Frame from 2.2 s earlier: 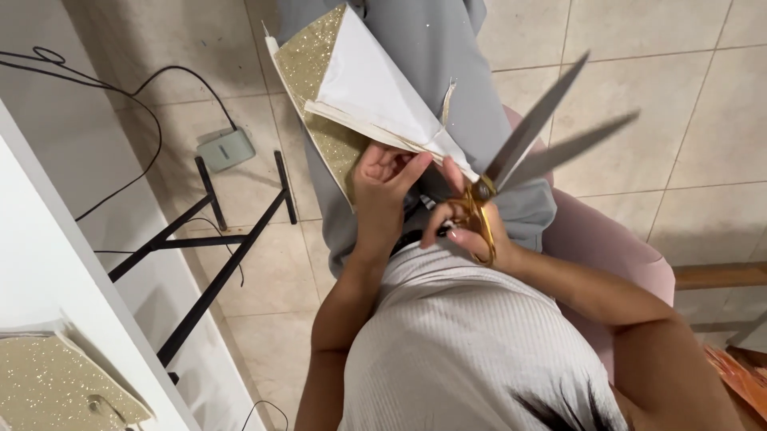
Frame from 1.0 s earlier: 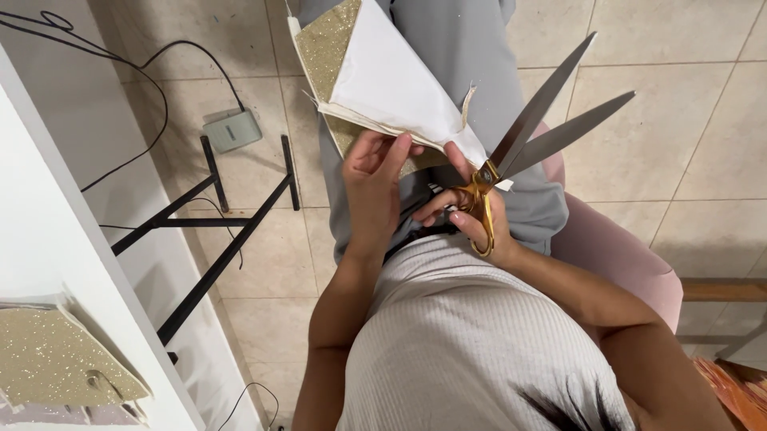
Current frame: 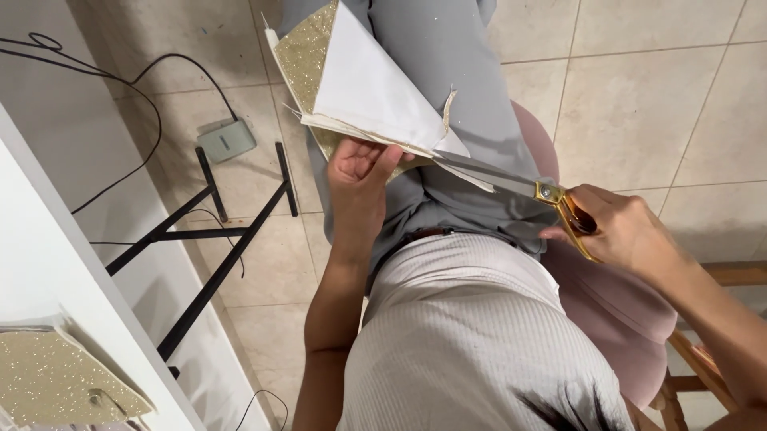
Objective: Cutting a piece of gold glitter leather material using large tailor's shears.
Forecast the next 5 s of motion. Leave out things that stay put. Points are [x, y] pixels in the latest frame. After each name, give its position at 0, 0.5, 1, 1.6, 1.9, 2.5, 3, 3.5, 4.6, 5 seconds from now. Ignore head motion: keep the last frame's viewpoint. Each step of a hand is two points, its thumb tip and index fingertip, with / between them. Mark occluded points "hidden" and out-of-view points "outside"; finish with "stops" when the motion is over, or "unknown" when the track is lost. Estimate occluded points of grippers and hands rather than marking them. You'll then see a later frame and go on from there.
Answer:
gold-handled tailor's shears: [536, 189] [522, 177] [493, 169] [489, 173] [490, 173] [482, 174] [475, 172] [491, 180] [469, 158] [480, 155]
left hand: [397, 148]/[388, 126] [408, 154]/[397, 141] [419, 171]/[404, 150] [423, 180]/[400, 157] [424, 186]/[401, 161] [423, 188]/[401, 162] [430, 184]/[406, 174] [419, 158]/[380, 156] [402, 127]/[372, 100] [371, 139]/[368, 129]
right hand: [547, 241]/[578, 213] [532, 223]/[554, 188] [496, 209]/[529, 173] [489, 214]/[515, 182] [491, 212]/[518, 187] [482, 216]/[509, 185] [473, 218]/[500, 183] [496, 232]/[513, 197] [437, 219]/[417, 146] [446, 216]/[423, 144]

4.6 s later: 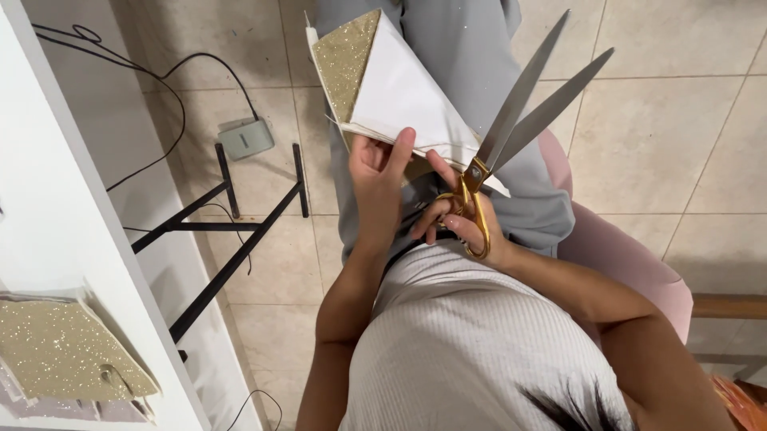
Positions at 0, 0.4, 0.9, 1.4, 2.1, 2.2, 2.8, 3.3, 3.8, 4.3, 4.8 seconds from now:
gold-handled tailor's shears: [482, 165] [493, 163] [540, 188] [534, 182] [531, 177] [530, 177] [511, 172] [499, 177] [497, 179] stops
gold glitter leather piece with white lining: [389, 98] [392, 103] [392, 105] [392, 106] [391, 109] [390, 109] [390, 111] [393, 114] stops
left hand: [420, 133]/[392, 108] [390, 144]/[386, 135] [401, 137]/[398, 135] [410, 145]/[406, 140] [406, 152]/[404, 139] [407, 150]/[403, 137] [415, 159]/[400, 144] [424, 175]/[399, 156] [433, 176]/[405, 158] [436, 180]/[405, 162] [438, 183]/[408, 166]
right hand: [448, 222]/[432, 153] [457, 219]/[438, 151] [545, 239]/[576, 227] [541, 230]/[572, 203] [539, 221]/[565, 194] [539, 220]/[565, 197] [511, 204]/[534, 173] [496, 211]/[520, 181] [495, 218]/[519, 188] stops

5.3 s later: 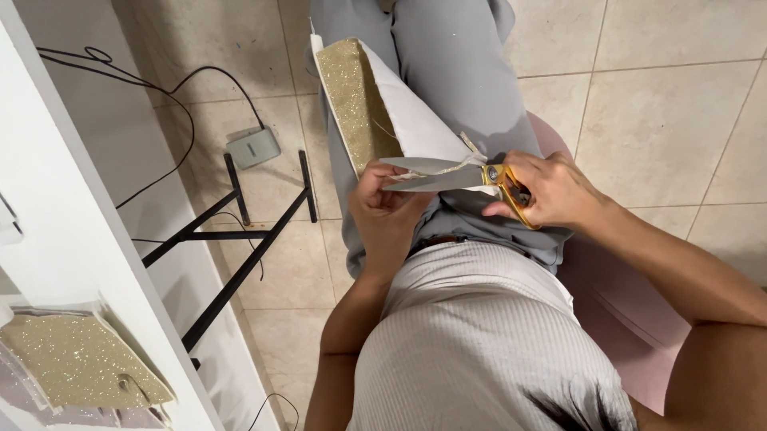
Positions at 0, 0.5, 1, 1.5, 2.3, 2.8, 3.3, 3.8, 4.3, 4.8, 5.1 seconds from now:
gold-handled tailor's shears: [484, 175] [479, 176] [473, 175] [488, 146] [554, 119] [573, 91] [517, 148] [488, 189] [512, 181] [545, 86] [531, 59]
gold glitter leather piece with white lining: [391, 117] [389, 120] [393, 121] [387, 125] [376, 121] [376, 121] [374, 132] [379, 153] [352, 239] [464, 137] [454, 134]
left hand: [433, 185]/[405, 178] [439, 190]/[422, 187] [437, 196]/[423, 194] [367, 168]/[333, 148] outside outside [334, 124]/[332, 153] [351, 150]/[345, 145] [345, 271]/[296, 290] [436, 235]/[428, 216] [399, 159]/[385, 149]
right hand: [486, 212]/[508, 186] [479, 217]/[500, 186] [476, 220]/[494, 184] [494, 205]/[505, 183] [538, 174]/[536, 169] [545, 142]/[542, 154] [496, 200]/[500, 191] [465, 231]/[464, 211] [450, 275]/[418, 187] [534, 142]/[545, 116] [517, 101]/[537, 83]

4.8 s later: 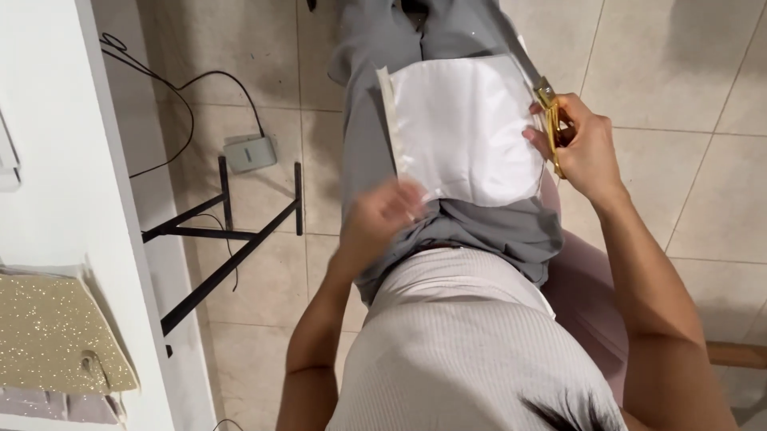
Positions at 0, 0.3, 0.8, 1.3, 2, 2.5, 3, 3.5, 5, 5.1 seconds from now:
gold-handled tailor's shears: [541, 86] [531, 52] [514, 60] [463, 152] [426, 230] [496, 198] [501, 210] [507, 214] [524, 158] [525, 161]
gold glitter leather piece with white lining: [463, 129] [456, 114] [417, 79] [441, 89] [442, 104] [436, 96] [436, 108] [435, 112] stops
left hand: [428, 216]/[422, 197] [400, 138]/[388, 125] [386, 152]/[378, 144] [421, 164]/[409, 153] [433, 175]/[426, 170] [442, 184]/[431, 170] [454, 191]/[433, 156] [455, 196]/[429, 159] [461, 190]/[441, 165] [459, 189]/[441, 164]
right hand: [527, 139]/[538, 115] [515, 92]/[535, 75] [490, 95]/[507, 90] [435, 188]/[456, 180] [452, 204]/[452, 207] [498, 243]/[524, 212] [501, 255]/[527, 226] [509, 255]/[540, 241] [467, 193]/[490, 197] [466, 194]/[490, 200]

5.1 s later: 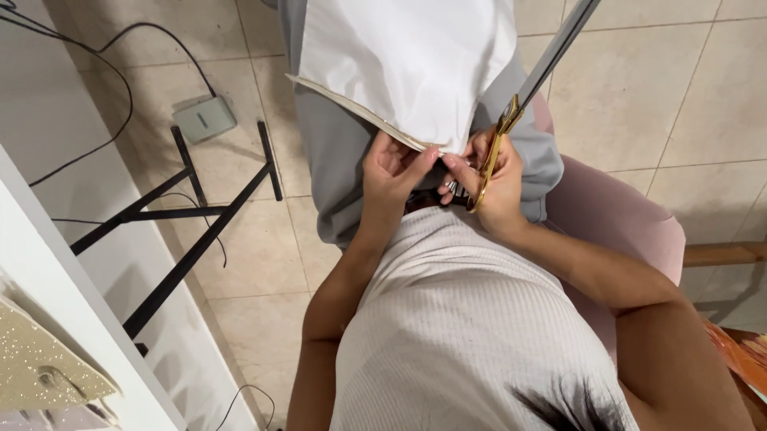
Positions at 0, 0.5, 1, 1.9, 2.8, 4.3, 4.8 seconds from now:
gold-handled tailor's shears: [514, 109] [522, 108] [505, 201] [539, 196] [536, 196] [504, 171] [490, 169]
gold glitter leather piece with white lining: [405, 62] [406, 68] [399, 72] [396, 70] [393, 73] [413, 70] [418, 75]
left hand: [438, 153]/[415, 124] [390, 136]/[390, 132] [398, 138]/[390, 132] [391, 142]/[381, 127] [396, 147]/[387, 130] [423, 167]/[416, 155] [431, 174]/[415, 159]
right hand: [449, 156]/[476, 160] [456, 155]/[481, 158] [521, 253]/[542, 228] [552, 248]/[588, 225] [550, 248]/[580, 226] [516, 220]/[534, 186] [498, 227]/[527, 191]

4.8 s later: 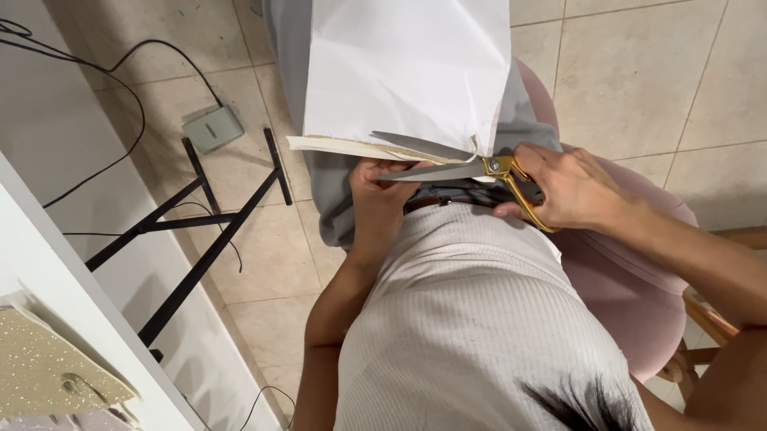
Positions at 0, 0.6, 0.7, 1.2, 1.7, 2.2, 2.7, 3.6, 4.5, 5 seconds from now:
gold-handled tailor's shears: [487, 166] [479, 166] [478, 165] [546, 177] outside outside [488, 145] [435, 152] [540, 153] [547, 149]
gold glitter leather piece with white lining: [407, 74] [414, 75] [413, 73] [414, 66] [408, 48] [400, 51] [404, 20] [424, 30] [403, 41] [404, 43]
left hand: [427, 174]/[409, 160] [431, 177]/[416, 167] [427, 176]/[411, 166] [415, 155]/[390, 125] [400, 155]/[364, 110] [390, 147]/[360, 114] [409, 119]/[371, 89] [411, 113]/[405, 102] [391, 125]/[394, 122] [396, 127]/[394, 115]
right hand: [497, 225]/[526, 187] [485, 218]/[513, 175] [485, 213]/[515, 175] [552, 208]/[551, 176] outside outside [451, 147]/[472, 150] [427, 157]/[433, 118] [561, 206]/[583, 173] [572, 202]/[589, 187]

